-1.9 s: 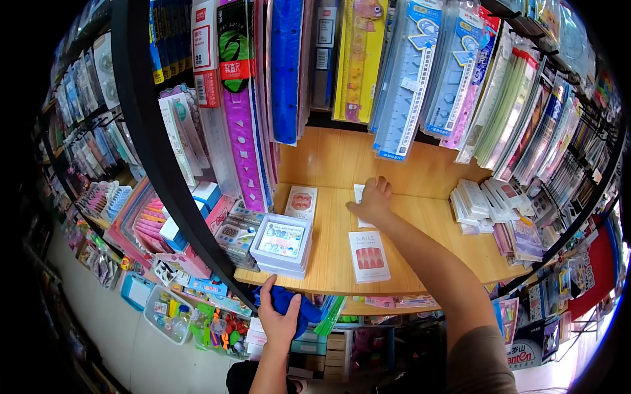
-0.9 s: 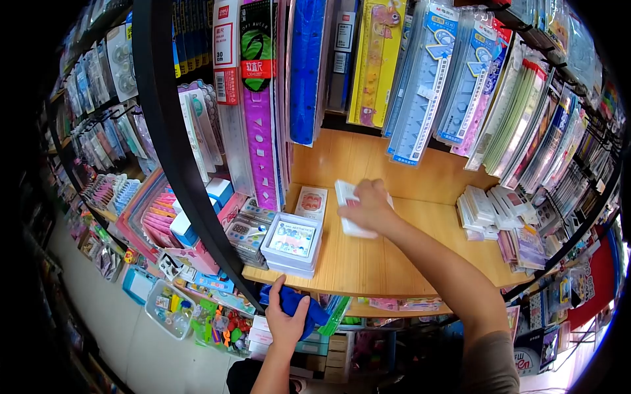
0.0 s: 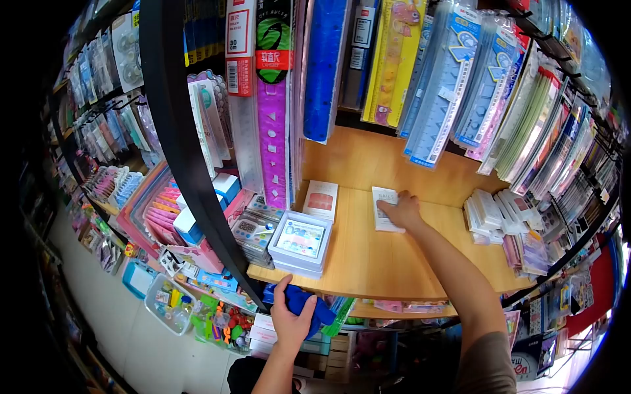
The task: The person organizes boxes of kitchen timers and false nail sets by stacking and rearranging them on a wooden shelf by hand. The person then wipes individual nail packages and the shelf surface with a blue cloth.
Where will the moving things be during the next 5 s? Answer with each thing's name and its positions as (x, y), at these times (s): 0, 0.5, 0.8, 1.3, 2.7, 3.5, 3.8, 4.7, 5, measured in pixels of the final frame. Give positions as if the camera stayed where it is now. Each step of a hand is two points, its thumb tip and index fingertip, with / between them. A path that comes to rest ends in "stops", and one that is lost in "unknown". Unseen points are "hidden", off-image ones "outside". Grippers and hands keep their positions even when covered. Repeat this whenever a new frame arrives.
blue cloth: (304, 306) (307, 308) (306, 309) (311, 311) (315, 313) (310, 312) (310, 311) (312, 312) (315, 314)
white box of blue-grey false nails: (387, 209) (352, 205) (351, 205) (351, 205) (366, 199) (321, 193) stops
white box of mauve false nails: hidden hidden hidden hidden (362, 209) (362, 209) (355, 209) (375, 206) (388, 209)
right hand: (377, 204)/(400, 196) (348, 207)/(370, 195) (367, 208)/(381, 202) (357, 230)/(374, 206) (370, 218)/(378, 207) (327, 218)/(330, 203) (333, 223)/(344, 192) (365, 223)/(375, 199) (395, 212)/(409, 189)

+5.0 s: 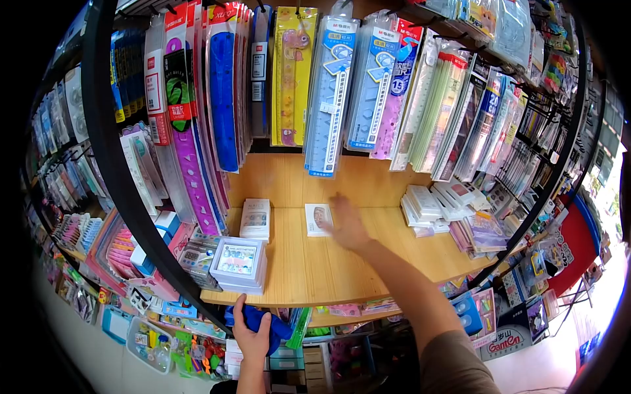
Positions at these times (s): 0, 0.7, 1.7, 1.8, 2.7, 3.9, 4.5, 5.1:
blue cloth: (264, 326) (308, 346) (319, 354) (320, 354) (307, 335) (314, 361) (305, 363) (281, 351)
white box of brown-pink false nails: (423, 201) (417, 197) (345, 363) (346, 363) (318, 364) (331, 336) (321, 341) (339, 293)
left hand: (267, 315)/(243, 296) (280, 329)/(299, 326) (321, 349)/(310, 331) (320, 345)/(310, 333) (292, 341)/(306, 326) (292, 339)/(312, 325) (290, 336)/(311, 322) (257, 333)/(283, 317)
right hand: (325, 223)/(335, 199) (420, 211)/(428, 205) (354, 352)/(332, 357) (355, 350)/(333, 357) (314, 379)/(323, 361) (333, 357)/(326, 338) (322, 361)/(334, 322) (331, 305)/(345, 268)

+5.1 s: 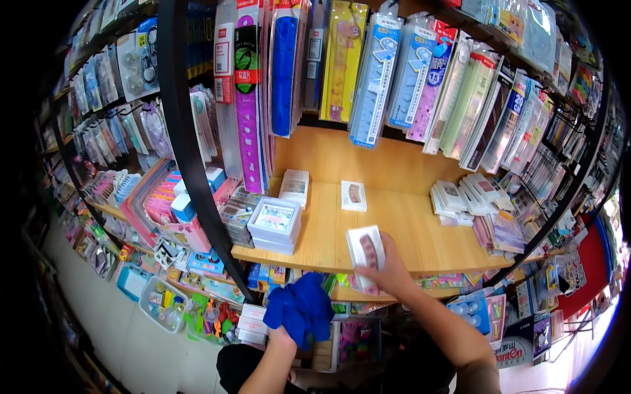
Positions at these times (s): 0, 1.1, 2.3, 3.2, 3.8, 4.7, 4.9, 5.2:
blue cloth: (301, 308) (301, 296) (303, 295) (335, 303) (321, 309) (323, 306) (334, 315) (337, 318)
white box of brown-pink false nails: (367, 254) (276, 180) (276, 185) stops
white box of dark false nails: (450, 195) (450, 195) (450, 195) (439, 203) (406, 249) (320, 337) (314, 344) (330, 332)
left hand: (282, 288)/(309, 276) (306, 285)/(305, 284) (300, 281)/(322, 271) (332, 286)/(355, 289) (308, 297)/(326, 288) (317, 302)/(339, 295) (318, 306)/(340, 302) (314, 310)/(337, 306)
right hand: (357, 266)/(374, 235) (272, 180)/(272, 172) (390, 171)/(390, 168) (442, 225)/(464, 207) (327, 336)/(330, 308) (292, 368)/(293, 331) (294, 374)/(284, 343) (318, 363)/(301, 341)

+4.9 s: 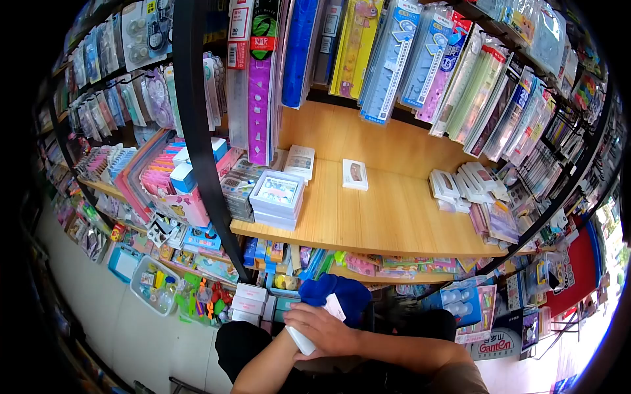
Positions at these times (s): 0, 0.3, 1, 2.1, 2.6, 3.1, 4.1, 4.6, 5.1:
blue cloth: (336, 294) (339, 297) (322, 295) (317, 287) (329, 302) (348, 298) (306, 302) (304, 286) (299, 287)
white box of dark false nails: (317, 323) (333, 311) (337, 308) (339, 274) (341, 263) (364, 242) (328, 273) (334, 258) (350, 220)
left hand: (319, 284)/(342, 280) (316, 288)/(338, 285) (326, 281)/(330, 274) (316, 291)/(329, 275) (327, 301)/(339, 282) (350, 333)/(350, 301) (298, 280)/(309, 265) (318, 274)/(308, 255) (304, 268)/(298, 261)
right hand: (297, 355)/(288, 322) (320, 343)/(305, 320) (341, 328)/(335, 308) (322, 296)/(348, 265) (338, 286)/(352, 257) (382, 244)/(344, 251) (334, 300)/(330, 256) (350, 265)/(350, 247) (369, 215)/(367, 205)

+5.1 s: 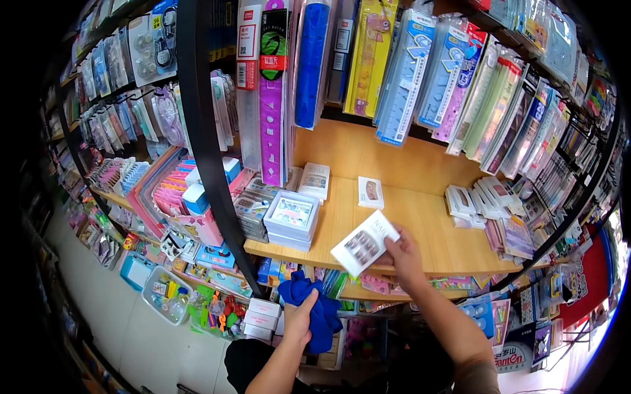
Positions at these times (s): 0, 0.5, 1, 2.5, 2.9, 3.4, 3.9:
blue cloth: (313, 308) (313, 303) (312, 302) (319, 301) (344, 310) (351, 312) (350, 314)
white box of dark false nails: (365, 243) (306, 160) (294, 176) stops
white box of tan false nails: (459, 200) (459, 200) (459, 200) (459, 200) (461, 199) (449, 214) (413, 269)
left hand: (318, 291)/(312, 282) (317, 290)/(315, 287) (316, 290)/(311, 287) (321, 291)/(319, 282) (309, 285)/(342, 276) (375, 307)/(370, 303) (375, 304)/(373, 298)
right hand: (385, 238)/(382, 227) (315, 151)/(324, 144) (289, 173)/(291, 157) (343, 198)/(352, 174) (455, 208)/(476, 206) (453, 237)/(475, 213) (422, 291)/(445, 267)

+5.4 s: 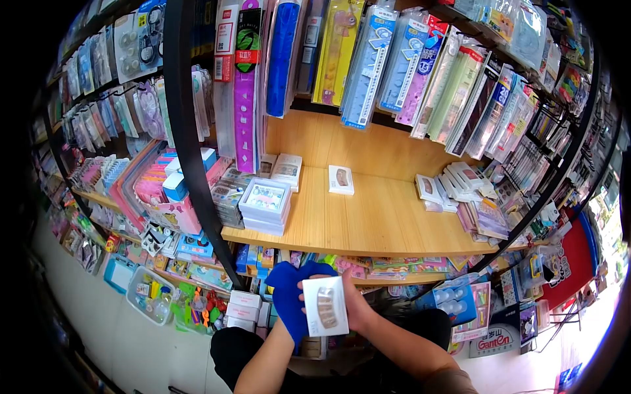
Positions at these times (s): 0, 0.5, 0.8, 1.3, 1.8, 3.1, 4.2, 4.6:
blue cloth: (291, 293) (328, 301) (302, 288) (311, 293) (349, 305) (331, 293) (305, 288) (319, 307)
white box of tan false nails: (325, 305) (339, 323) (348, 286) (329, 313) hidden (340, 171) stops
white box of peach false nails: (428, 187) (428, 187) (428, 187) (428, 187) (428, 187) (428, 187) (369, 269) (335, 302)
left hand: (292, 268)/(309, 276) (323, 291)/(326, 288) (280, 272)/(299, 263) (305, 282)/(322, 275) (350, 312)/(354, 309) (314, 281)/(325, 278) (334, 276)/(336, 262) (319, 290)/(329, 281)
right hand: (351, 264)/(307, 281) (335, 282)/(324, 286) (358, 261)/(344, 272) (322, 282)/(326, 263) (340, 265)/(350, 263) (336, 170)/(359, 162) (375, 293)/(397, 260) (327, 314)/(327, 284)

